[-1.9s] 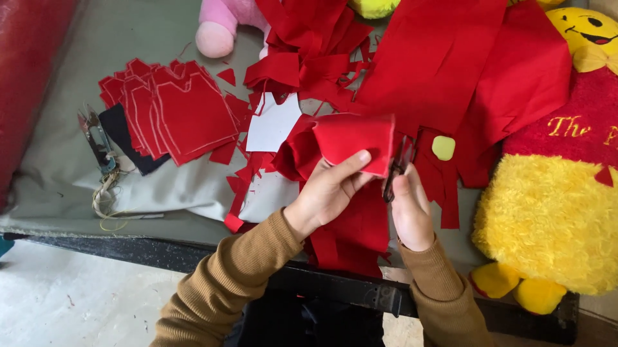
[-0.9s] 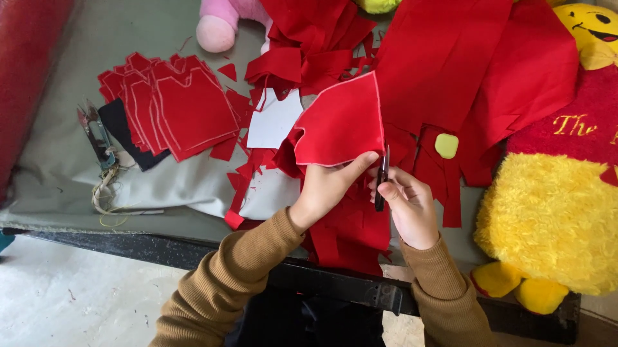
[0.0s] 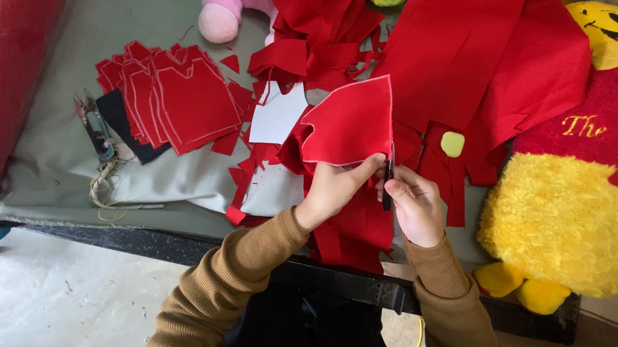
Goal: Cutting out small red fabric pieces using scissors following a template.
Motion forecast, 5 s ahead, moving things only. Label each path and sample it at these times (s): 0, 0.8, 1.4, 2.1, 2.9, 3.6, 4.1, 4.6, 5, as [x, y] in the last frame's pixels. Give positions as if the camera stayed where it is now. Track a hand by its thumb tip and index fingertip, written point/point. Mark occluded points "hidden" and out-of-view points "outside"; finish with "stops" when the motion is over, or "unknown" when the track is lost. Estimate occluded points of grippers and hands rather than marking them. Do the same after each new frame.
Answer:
red vest-shaped fabric piece: [351, 123] [352, 125] [358, 127] [360, 130] [359, 128] [374, 139] stops
black-handled thread snips: [389, 176] [390, 179] [392, 178] [392, 179] [397, 175] [404, 174] stops
left hand: [380, 160]/[379, 150] [383, 162]/[380, 146] [383, 165]/[378, 145] [387, 167]/[383, 153] [386, 165]/[383, 147] [394, 175]/[393, 159] [398, 178]/[396, 162] [395, 172]/[393, 158] [396, 173]/[394, 158]
right hand: [387, 180]/[379, 176] [389, 181]/[380, 180] [390, 179]/[384, 174] [393, 180]/[383, 180] [394, 178]/[386, 174] [403, 172]/[396, 164] [405, 168]/[395, 169] [401, 175]/[395, 176] [401, 170]/[393, 165]

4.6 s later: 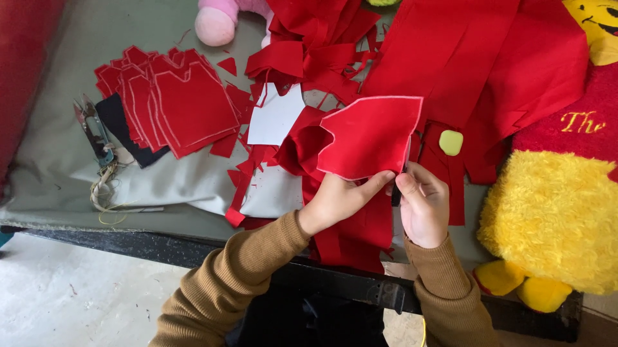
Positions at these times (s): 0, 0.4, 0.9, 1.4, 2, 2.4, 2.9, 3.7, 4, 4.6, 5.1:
red vest-shaped fabric piece: [371, 138] [371, 140] [370, 139] [367, 136] [387, 157] [396, 161] [373, 179] [353, 198] stops
black-handled thread snips: [402, 173] [402, 173] [403, 174] [402, 172] [446, 163] [455, 168] [420, 170] [406, 180] stops
left hand: [392, 171]/[389, 157] [393, 172]/[391, 157] [395, 174]/[390, 163] [389, 168]/[387, 151] [381, 182]/[383, 176] [382, 153]/[383, 153] [389, 162]/[385, 147] [387, 178]/[389, 169] [389, 182]/[390, 174] [390, 183]/[390, 173] [393, 181]/[395, 172]
right hand: [399, 174]/[393, 176] [398, 169]/[391, 165] [401, 171]/[394, 165] [400, 170]/[395, 184] [413, 162]/[415, 158] [425, 160]/[424, 152] [392, 174]/[394, 170] [399, 183]/[394, 181] [395, 183]/[389, 186] [397, 181]/[390, 186] [399, 178]/[389, 183]

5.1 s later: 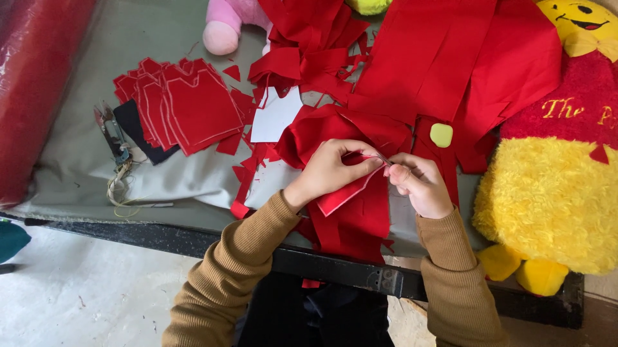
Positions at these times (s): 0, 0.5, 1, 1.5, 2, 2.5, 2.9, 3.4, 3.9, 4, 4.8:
red vest-shaped fabric piece: [349, 185] [346, 182] [349, 187] [350, 186] [346, 174] [365, 145] [354, 135] [194, 106] [197, 105] stops
black-handled thread snips: [394, 165] [405, 151] [416, 156] [422, 155] [427, 145] [413, 151] [410, 148] [399, 150] [419, 146] [417, 147] [394, 168]
long narrow red fabric strip: [322, 128] [322, 128] [322, 128] [322, 128] [322, 128] [322, 128] [322, 128] [322, 128] [322, 128] [322, 128] [359, 164]
left hand: [383, 164]/[386, 156] [381, 159]/[383, 151] [385, 169]/[382, 163] [385, 168]/[383, 162] [369, 138]/[375, 135] [342, 113]/[352, 105] [349, 131]/[338, 96] [192, 103]/[140, 74] [240, 100]/[215, 73] [249, 89]/[241, 70] [334, 195]/[332, 177]
right hand: [391, 165]/[383, 171] [400, 161]/[391, 158] [396, 159]/[396, 160] [403, 155]/[401, 156] [413, 149]/[405, 142] [394, 155]/[396, 161] [393, 154]/[392, 151] [384, 159]/[378, 157] [403, 152]/[398, 149] [399, 148]/[399, 149] [387, 177]/[399, 184]

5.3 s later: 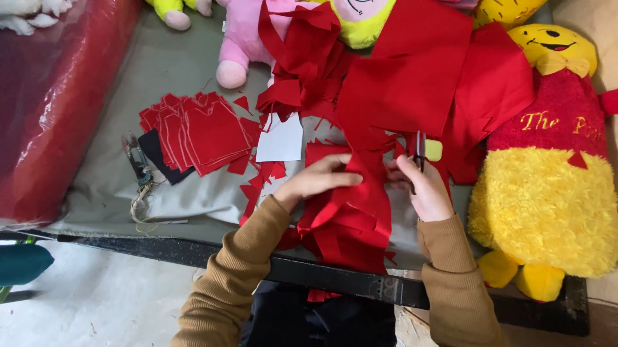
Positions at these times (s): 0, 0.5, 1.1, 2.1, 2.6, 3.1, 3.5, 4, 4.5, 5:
black-handled thread snips: [420, 156] [390, 166] [384, 145] [370, 160] [374, 167] [399, 155] [405, 154] [389, 154] stops
white vest-shaped template: [280, 139] [280, 139] [280, 139] [280, 139] [280, 139] [292, 120] [341, 168] [352, 177] [346, 184] [344, 183]
long narrow red fabric strip: [365, 154] [351, 141] [349, 136] [350, 131] stops
left hand: [364, 181]/[370, 171] [337, 166]/[318, 180] [328, 177]/[317, 155] [345, 181]/[347, 138] [329, 210]/[327, 144] [286, 140]/[287, 134] [356, 201]/[351, 193] [345, 196]/[351, 165] [316, 214]/[335, 171] [326, 199]/[335, 172]
right hand: [397, 157]/[400, 164] [367, 186]/[386, 180] [395, 153]/[399, 140] [360, 171]/[376, 157] [360, 198]/[372, 155] [391, 160]/[403, 147] [395, 157]/[407, 145] [376, 176]/[379, 153] [358, 206]/[361, 178] [355, 204]/[356, 175]

